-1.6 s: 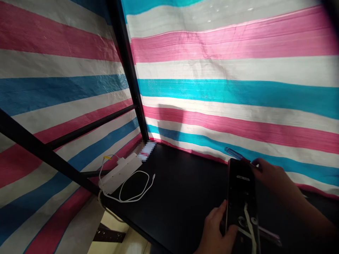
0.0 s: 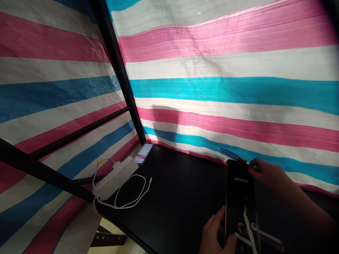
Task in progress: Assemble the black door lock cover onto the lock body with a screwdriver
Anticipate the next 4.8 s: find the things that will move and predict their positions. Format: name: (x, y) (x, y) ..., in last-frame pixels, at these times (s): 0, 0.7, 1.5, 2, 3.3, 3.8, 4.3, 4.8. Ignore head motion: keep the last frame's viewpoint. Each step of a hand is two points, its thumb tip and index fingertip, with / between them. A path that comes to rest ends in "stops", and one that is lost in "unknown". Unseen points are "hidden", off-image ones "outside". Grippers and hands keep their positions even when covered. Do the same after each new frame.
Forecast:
screwdriver with red and blue handle: (248, 164) (248, 166) (242, 212) hidden (298, 240) stops
black lock cover plate: (241, 203) (241, 203) (241, 203) (241, 203) (249, 210) outside outside outside
black door lock body with handle: (229, 212) (228, 212) (235, 222) (235, 222) hidden hidden (244, 232) (244, 232)
brass plate with round hole: hidden hidden hidden hidden hidden outside (261, 245) (214, 235)
left hand: (238, 241)/(222, 209) (237, 241)/(222, 208) (220, 229)/(219, 216) (206, 221)/(204, 226) unknown
right hand: (249, 168)/(251, 169) (251, 171)/(248, 168) (243, 218)/(238, 210) unknown

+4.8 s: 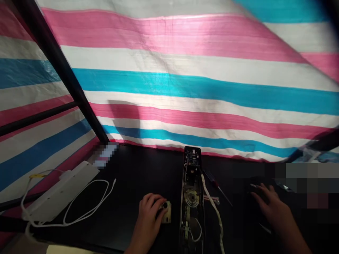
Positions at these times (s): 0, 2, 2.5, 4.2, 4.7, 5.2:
black lock cover plate: (260, 208) (265, 231) stops
white wrapped connector cable: (216, 210) (216, 210) (216, 210) (216, 210) (216, 210) (239, 203)
left hand: (164, 206)/(167, 201) (185, 221)/(180, 203) (183, 216)/(182, 201) (185, 211)/(178, 200) (187, 215)/(180, 202) (186, 212)/(183, 201)
right hand: (251, 192)/(253, 187) (188, 183)/(186, 176) (187, 177)/(186, 179) (202, 171)/(193, 165) (205, 172)/(196, 168) (229, 155)/(227, 154)

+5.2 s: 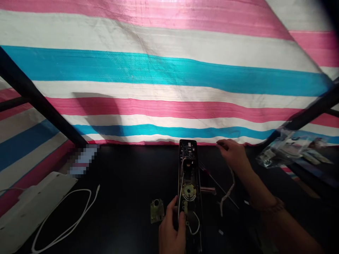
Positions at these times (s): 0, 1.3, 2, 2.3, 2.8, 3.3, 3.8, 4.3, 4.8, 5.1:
left hand: (181, 209)/(177, 197) (181, 209)/(176, 198) (181, 211)/(176, 198) (183, 206)/(180, 196) (184, 204)/(181, 197) (186, 205)/(182, 196) (187, 205)/(184, 198) (187, 205)/(183, 197) stops
right hand: (218, 144)/(216, 143) (200, 208)/(194, 199) (191, 205)/(190, 199) (191, 205)/(191, 195) (192, 202)/(190, 197) (189, 196)/(189, 188) (189, 195)/(189, 188) (196, 193)/(191, 187) (188, 196)/(188, 187) (189, 193)/(188, 187)

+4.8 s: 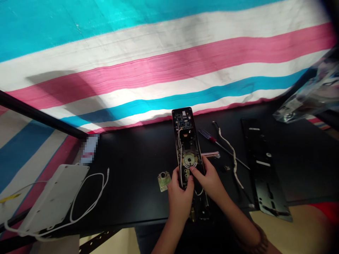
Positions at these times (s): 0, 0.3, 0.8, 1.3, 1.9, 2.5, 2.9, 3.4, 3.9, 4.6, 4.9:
small metal lock part: (227, 168) (227, 168) (227, 168) (227, 168) (227, 168) (227, 168) (227, 168) (227, 168) (227, 168) (216, 162) (186, 159)
left hand: (190, 175)/(186, 167) (189, 175)/(185, 167) (189, 174)/(185, 166) (188, 174)/(184, 166) (188, 174)/(184, 166) (188, 174)/(184, 165) (187, 174)/(183, 165) (187, 174)/(182, 165) (187, 174)/(182, 165) (175, 184)/(172, 173) (164, 183)/(162, 173)
right hand: (191, 166)/(191, 158) (191, 163)/(190, 158) (190, 164)/(189, 159) (188, 163)/(189, 158) (187, 164)/(187, 158) (188, 164)/(188, 158) (190, 159)/(187, 159) (188, 159)/(186, 159) (188, 159)/(186, 159) (215, 167)/(215, 159) (190, 162)/(187, 155)

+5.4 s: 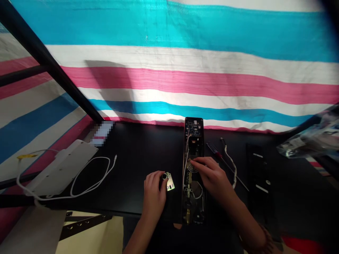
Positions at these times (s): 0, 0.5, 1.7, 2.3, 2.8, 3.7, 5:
brass plate with round hole: (168, 181) (184, 171) (198, 170) (195, 169) stops
left hand: (165, 179)/(166, 174) (179, 168)/(181, 161) (194, 166)/(199, 161) (193, 167)/(195, 162) (190, 172)/(191, 159) (188, 171)/(179, 157) (186, 172)/(184, 160)
right hand: (198, 168)/(188, 162) (197, 167)/(189, 161) (214, 183)/(210, 176) (229, 172)/(225, 168) (245, 174)/(244, 171) (255, 195)/(256, 188) (187, 138)/(188, 135)

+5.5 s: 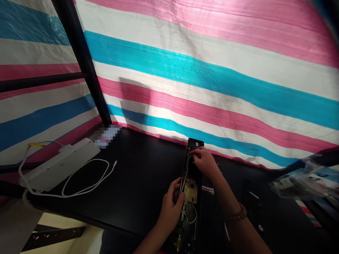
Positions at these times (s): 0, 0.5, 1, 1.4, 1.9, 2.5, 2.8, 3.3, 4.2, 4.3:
left hand: (184, 192)/(183, 179) (184, 191)/(182, 179) (184, 192)/(183, 179) (184, 192)/(182, 179) (183, 190)/(183, 179) (184, 191)/(183, 179) (183, 192)/(183, 181) (184, 182)/(186, 178) (186, 187)/(184, 180) (187, 188)/(184, 180)
right hand: (194, 154)/(189, 155) (191, 155)/(188, 155) (189, 152)/(186, 152) (190, 154)/(186, 154) (190, 155)/(186, 154) (191, 155)/(188, 157) (191, 156)/(189, 155) (188, 168)/(187, 170) stops

